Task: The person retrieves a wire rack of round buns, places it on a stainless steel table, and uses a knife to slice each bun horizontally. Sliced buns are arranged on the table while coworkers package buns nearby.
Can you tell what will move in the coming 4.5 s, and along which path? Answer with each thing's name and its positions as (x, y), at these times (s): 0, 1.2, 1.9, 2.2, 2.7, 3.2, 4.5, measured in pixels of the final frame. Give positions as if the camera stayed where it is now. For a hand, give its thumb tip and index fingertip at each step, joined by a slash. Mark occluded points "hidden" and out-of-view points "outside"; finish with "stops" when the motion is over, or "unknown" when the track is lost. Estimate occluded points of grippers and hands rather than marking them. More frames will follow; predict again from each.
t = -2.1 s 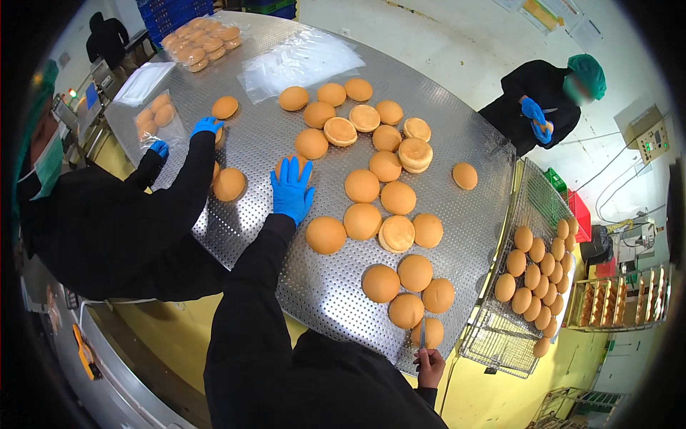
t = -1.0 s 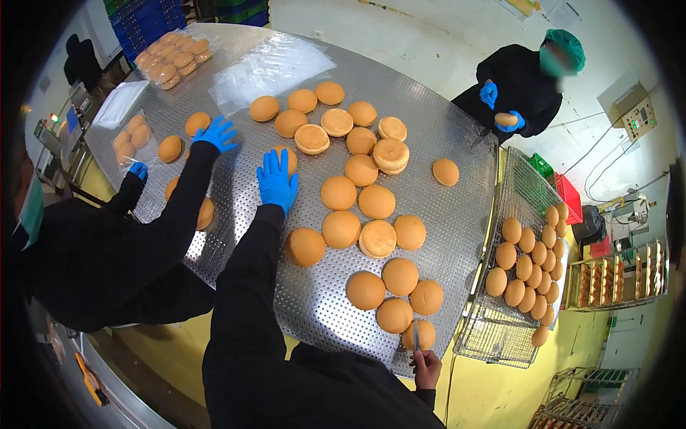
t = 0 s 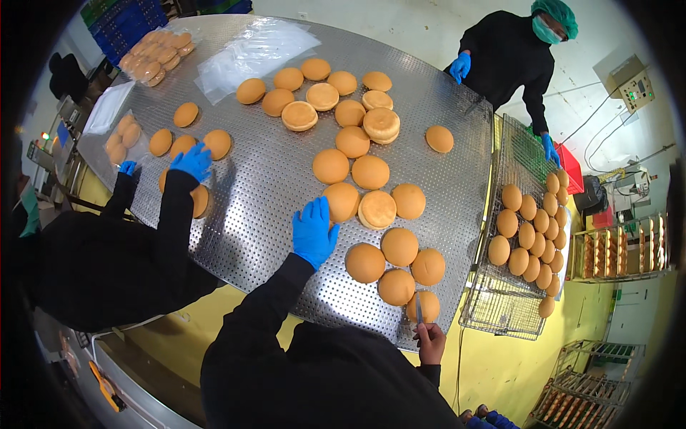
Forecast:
small knife: (419, 315) (427, 318) (432, 319) (437, 318) (448, 304) (433, 318) (408, 334)
round bun: (313, 223) (330, 245) stops
round bun: (353, 142) (379, 154) (348, 146) (261, 157) stops
round bun: (381, 124) (381, 124) (381, 124) (381, 124) (381, 124) (397, 127) (423, 154)
left hand: (336, 224)/(326, 197) (378, 170)/(385, 145) (350, 159)/(344, 130) (365, 212)/(361, 176) (373, 227)/(363, 190) (403, 132)/(398, 106) (387, 118)/(389, 100)
right hand: (421, 326)/(419, 331) (426, 329)/(424, 334) (432, 330)/(429, 334) (437, 330)/(433, 334) (441, 313)/(448, 309) (422, 326)/(429, 325) (396, 343)/(402, 343)

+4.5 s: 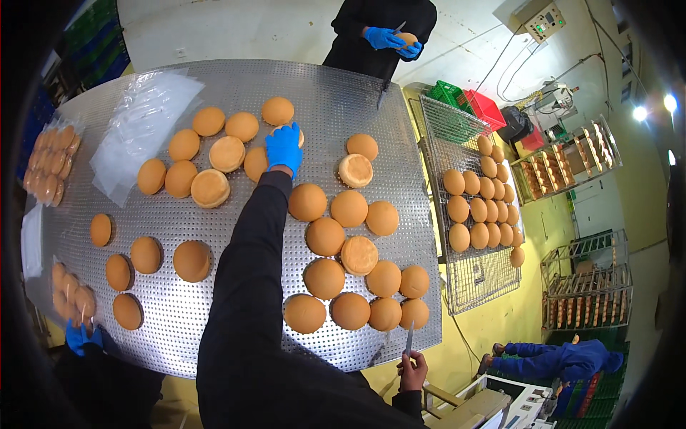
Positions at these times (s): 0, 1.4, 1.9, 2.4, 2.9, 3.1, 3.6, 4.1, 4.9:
small knife: (408, 343) (398, 333) (399, 333) (396, 322) (394, 321) (394, 321) (398, 322) (389, 320) (403, 336)
round bun: (192, 261) (192, 261) (192, 261) (192, 261) (192, 261) (192, 261) (143, 304) (106, 286) (106, 286)
round bun: (286, 137) (304, 159) stops
round bun: (257, 163) (270, 198) (234, 241) (147, 270) (147, 270) (147, 270) (108, 250) (85, 239) (85, 239)
round bun: (210, 189) (210, 189) (210, 189) (223, 187) (218, 230) (220, 233) (131, 254) (101, 249) (101, 243)
round bun: (181, 179) (181, 179) (181, 179) (181, 179) (181, 179) (181, 179) (181, 179) (181, 179) (151, 174)
left hand: (300, 146)/(297, 125) (282, 200)/(278, 175) (255, 231)/(246, 204) (231, 201)/(211, 185) (237, 222)/(219, 202) (240, 227)/(219, 205) (150, 248)/(124, 238) (130, 244)/(109, 234) (176, 172)/(155, 160)
right hand: (402, 356)/(407, 353) (394, 347)/(397, 346) (394, 344)/(397, 344) (393, 336)/(395, 335) (391, 335)/(394, 335) (391, 335)/(393, 335) (395, 336)/(397, 336) (389, 332)/(390, 333) (399, 349)/(402, 347)

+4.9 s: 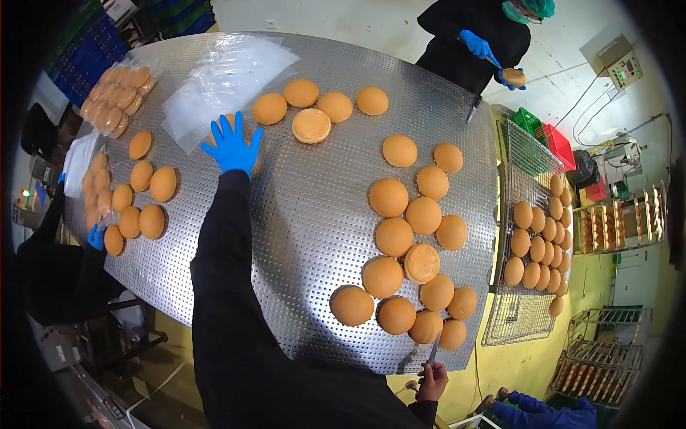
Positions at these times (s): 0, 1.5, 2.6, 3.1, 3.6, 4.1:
round bun: (230, 131) (176, 172) stops
round bun: (219, 137) (161, 152) hidden hidden hidden hidden
round bun: (270, 108) (207, 152) hidden hidden hidden hidden
round bun: (311, 125) (311, 125) (321, 183) (342, 180) stops
round bun: (301, 93) (301, 93) (301, 93) (301, 93) (301, 93) (319, 102)
round bun: (334, 106) (334, 106) (334, 106) (334, 106) (334, 106) (359, 124)
round bun: hidden (468, 101) (468, 101) (368, 137) (398, 137) (398, 137)
left hand: (257, 135)/(237, 119) (254, 122)/(239, 106) (329, 179)/(324, 153) (376, 142)/(370, 118) (391, 133)/(389, 113) (348, 121)/(347, 98)

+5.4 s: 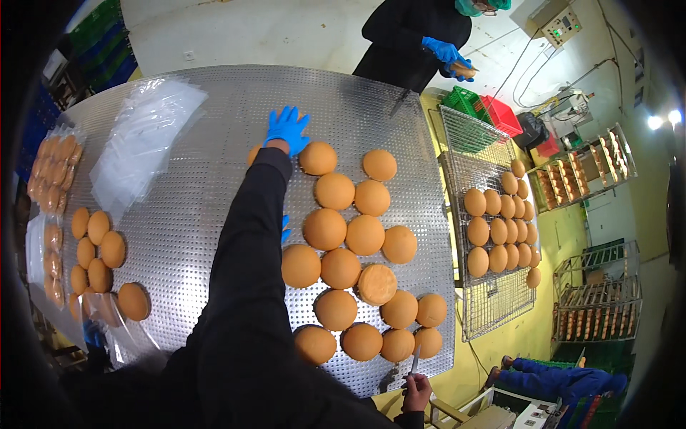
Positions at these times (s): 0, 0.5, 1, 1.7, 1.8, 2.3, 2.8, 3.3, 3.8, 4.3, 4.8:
small knife: (414, 366) (411, 362) (414, 364) (455, 342) (462, 338) (443, 369) (441, 337) (434, 307) (438, 326) (457, 339) (536, 288)
wire rack of buns: (491, 225) (491, 225) (491, 225) (491, 225) (491, 225) (491, 225) (491, 225) (491, 225) (491, 225) (491, 225) (481, 236)
round bun: (258, 158) (258, 158) (258, 158) (258, 158) (258, 158) (241, 235) (269, 297) (297, 298) stops
round bun: (289, 125) (195, 163) (200, 178) (213, 178) (213, 178) (213, 178) (213, 178) (210, 184) (292, 168) (362, 261) (362, 261)
left hand: (302, 134)/(303, 110) (210, 166)/(198, 146) (214, 180)/(196, 157) (234, 239)/(211, 222) (233, 245)/(208, 228) (244, 241)/(226, 222) (271, 305)/(246, 285) (238, 205)/(214, 183) (300, 177)/(293, 155) (452, 315)/(452, 302) (454, 317)/(441, 306)
right hand: (409, 376)/(411, 376) (406, 373)/(408, 374) (412, 371)/(414, 372) (448, 355)/(445, 353) (454, 352)/(452, 350) (437, 380)/(436, 377) (426, 343)/(440, 327) (427, 314)/(433, 300) (438, 330)/(438, 326) (462, 349)/(455, 343) (528, 292)/(526, 291)

